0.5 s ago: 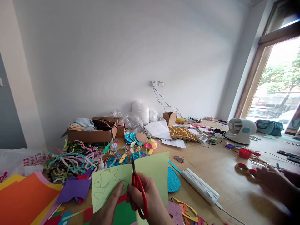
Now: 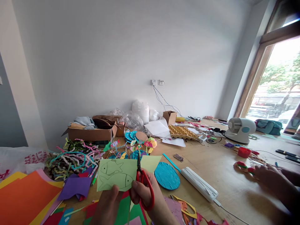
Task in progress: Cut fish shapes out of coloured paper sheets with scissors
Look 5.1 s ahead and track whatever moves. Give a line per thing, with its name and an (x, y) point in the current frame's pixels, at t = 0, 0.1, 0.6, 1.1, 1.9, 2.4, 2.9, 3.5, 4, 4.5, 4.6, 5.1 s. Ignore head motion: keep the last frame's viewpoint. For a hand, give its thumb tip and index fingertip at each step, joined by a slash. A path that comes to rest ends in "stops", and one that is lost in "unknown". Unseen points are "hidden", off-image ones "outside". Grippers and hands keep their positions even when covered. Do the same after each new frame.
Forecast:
red-handled scissors: (142, 176) (142, 176) (145, 174) (178, 191) (182, 201) (170, 212) (158, 224) (143, 215) (142, 217) (146, 213) (145, 213) (145, 216)
light green paper sheet: (149, 165) (150, 165) (128, 211) (124, 188) (75, 184) (42, 199) (10, 213) stops
light green paper piece with fish drawings: (117, 175) (118, 175) (122, 172) (153, 197) outside stops
left hand: (117, 181)/(128, 178) (125, 185)/(132, 183) (133, 185)/(132, 190) (117, 173)/(113, 168) (66, 168)/(67, 158) unknown
right hand: (131, 183)/(132, 188) (133, 182)/(133, 190) (137, 179)/(138, 193) (170, 201)/(175, 203) (179, 204)/(183, 211) unknown

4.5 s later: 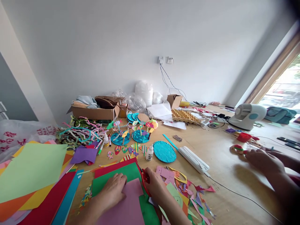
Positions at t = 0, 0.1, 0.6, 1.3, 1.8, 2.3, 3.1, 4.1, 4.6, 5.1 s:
red-handled scissors: (144, 177) (143, 177) (144, 179) (144, 178) (142, 179) (146, 185) (168, 144) (128, 164) (126, 162) (126, 165)
pink paper sheet: (126, 205) (126, 205) (126, 205) (126, 205) (123, 209) (125, 205) hidden (70, 123) (82, 128) (86, 129)
left hand: (120, 197)/(126, 188) (121, 197)/(127, 187) (129, 190)/(133, 183) (128, 189)/(134, 180) (130, 186)/(133, 184) (128, 166)/(131, 167) (108, 152)/(124, 161) (83, 133)/(76, 124) (91, 136)/(84, 128) (94, 136)/(91, 133)
right hand: (147, 182)/(145, 180) (146, 182)/(144, 180) (145, 183)/(143, 181) (142, 182)/(143, 179) (138, 186)/(140, 181) (139, 191)/(143, 183) (154, 144)/(153, 138) (123, 168)/(130, 171) (121, 165)/(125, 169) (121, 167)/(126, 171)

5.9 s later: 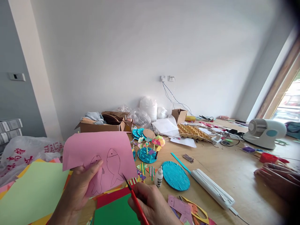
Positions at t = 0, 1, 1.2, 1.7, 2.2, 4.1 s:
red-handled scissors: (134, 197) (133, 197) (134, 194) (136, 188) (136, 187) (142, 186)
pink paper sheet: (101, 158) (104, 160) (104, 160) (107, 160) (107, 160) (112, 162)
left hand: (105, 160)/(100, 158) (105, 161)/(103, 156) (105, 159)/(101, 155) (110, 159)/(108, 155) (110, 159)/(106, 153) (116, 165)/(114, 165)
right hand: (128, 199)/(136, 205) (129, 202)/(138, 205) (128, 199)/(137, 203) (132, 189)/(131, 200) (131, 186)/(132, 198) (133, 179)/(129, 189)

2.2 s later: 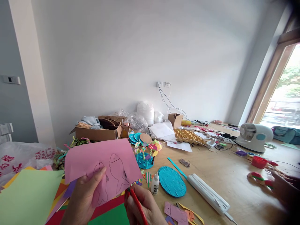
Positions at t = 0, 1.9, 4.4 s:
red-handled scissors: (132, 194) (138, 192) (136, 190)
pink paper sheet: (103, 166) (108, 168) (112, 170)
left hand: (106, 165)/(102, 159) (112, 171)/(110, 171) (112, 174)/(111, 175)
right hand: (127, 192)/(127, 205) (128, 184)/(125, 196) (127, 189)/(134, 199)

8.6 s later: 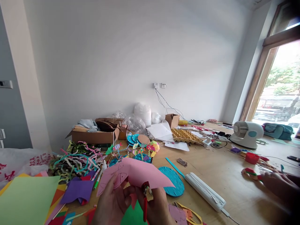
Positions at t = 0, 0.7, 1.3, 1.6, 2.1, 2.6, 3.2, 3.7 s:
red-handled scissors: (145, 198) (125, 200) (129, 196) (130, 194) (130, 194) (132, 192) stops
pink paper sheet: (135, 174) (112, 159) (126, 161) (126, 162) (128, 160) (132, 165) stops
right hand: (141, 190)/(138, 183) (116, 205)/(122, 212) (118, 199)/(125, 208) (118, 194)/(126, 206) (119, 192)/(126, 208) (123, 189)/(127, 204) stops

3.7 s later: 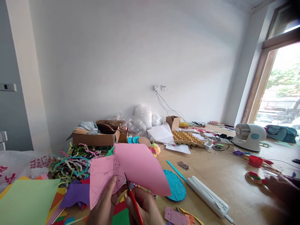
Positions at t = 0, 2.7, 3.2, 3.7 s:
red-handled scissors: (132, 196) (138, 191) stops
pink paper sheet: (133, 166) hidden hidden (153, 180)
right hand: (121, 193)/(129, 208) (131, 188)/(133, 202) (130, 188)/(133, 201) (131, 189)/(136, 200)

